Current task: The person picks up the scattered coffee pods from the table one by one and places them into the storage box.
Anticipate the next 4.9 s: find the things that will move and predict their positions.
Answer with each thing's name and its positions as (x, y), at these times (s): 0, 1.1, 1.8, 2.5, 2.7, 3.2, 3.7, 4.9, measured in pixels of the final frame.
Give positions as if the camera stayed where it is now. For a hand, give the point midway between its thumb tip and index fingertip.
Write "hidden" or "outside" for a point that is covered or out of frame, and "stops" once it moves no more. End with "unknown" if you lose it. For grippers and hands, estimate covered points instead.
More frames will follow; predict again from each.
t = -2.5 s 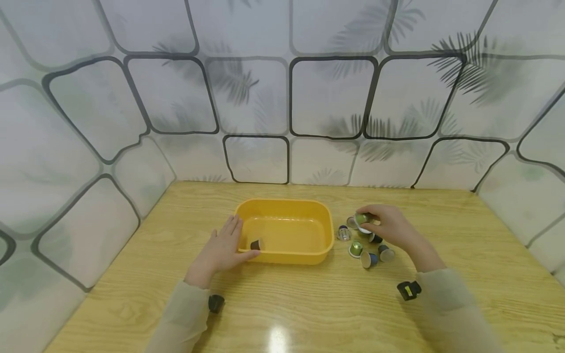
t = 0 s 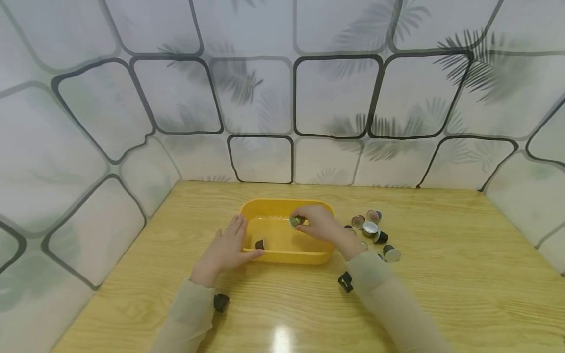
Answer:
green coffee pod: (297, 222) (267, 227) (263, 231) (264, 235) (264, 236) (264, 237) (264, 237) (269, 238)
right hand: (292, 223) (265, 228) (261, 232) (263, 239) (262, 239) (263, 243) (263, 243) (273, 226)

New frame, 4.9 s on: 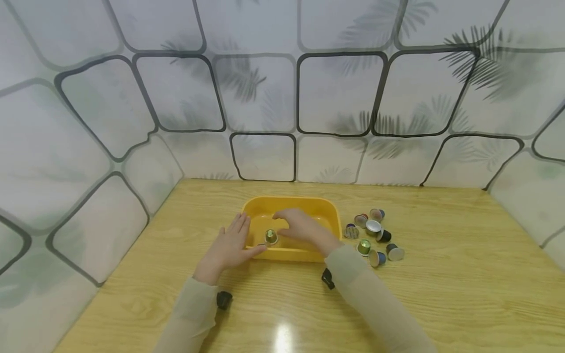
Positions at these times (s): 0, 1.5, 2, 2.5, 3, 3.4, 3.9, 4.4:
right hand: (275, 225) (347, 224) (356, 227) (357, 230) (358, 234) (363, 236) (367, 244) (367, 248)

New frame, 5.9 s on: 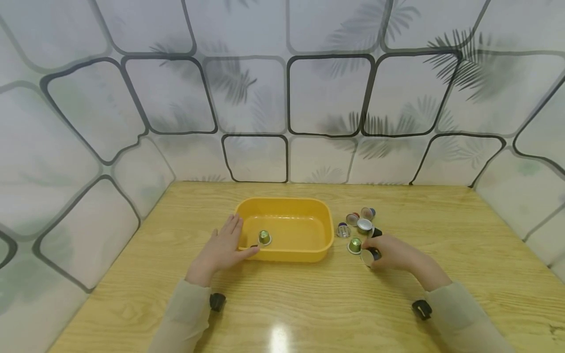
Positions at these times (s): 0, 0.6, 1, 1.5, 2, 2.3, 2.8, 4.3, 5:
blue coffee pod: (370, 256) (370, 256) (370, 250) (368, 244) (357, 236) (346, 232) (327, 225) (283, 217) (265, 216)
right hand: (365, 258) (365, 259) (364, 251) (364, 244) (353, 237) (342, 234) (322, 228) (279, 220) (262, 219)

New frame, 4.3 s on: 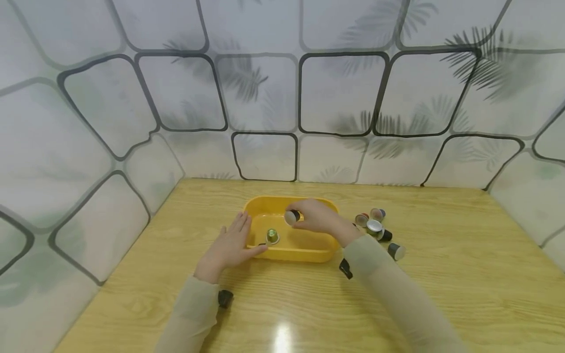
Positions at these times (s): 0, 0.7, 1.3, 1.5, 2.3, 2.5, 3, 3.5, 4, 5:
blue coffee pod: (292, 217) (274, 215) (265, 216) (263, 218) (258, 229) stops
right hand: (288, 219) (271, 217) (261, 219) (259, 221) (260, 224) (261, 224) (260, 224) (259, 222) (261, 219) (287, 216)

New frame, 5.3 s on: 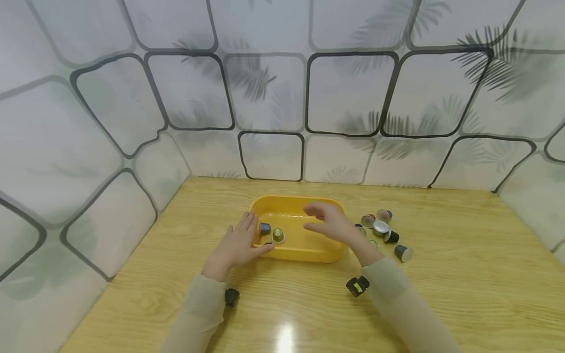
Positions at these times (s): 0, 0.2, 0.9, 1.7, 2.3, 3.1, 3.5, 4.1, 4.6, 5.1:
right hand: (303, 217) (310, 217) (336, 218) (355, 221) (369, 228) (390, 232) (392, 234) (391, 241) (393, 249) (395, 254)

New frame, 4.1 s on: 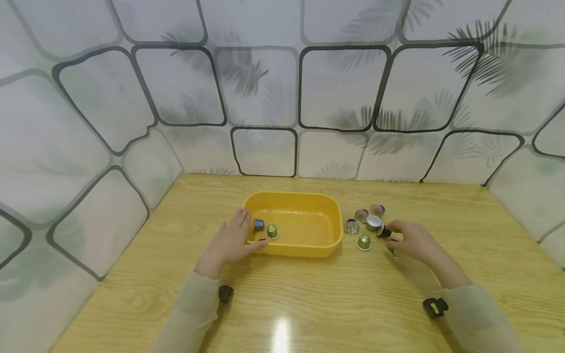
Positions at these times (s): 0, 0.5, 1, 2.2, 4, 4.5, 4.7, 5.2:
dark blue-gray coffee pod: (394, 250) (393, 245) (394, 246) (393, 235) (350, 221) (339, 218) (334, 217) (326, 216)
right hand: (384, 236) (386, 243) (388, 249) (385, 237) (343, 222) (332, 219) (328, 219) (319, 218)

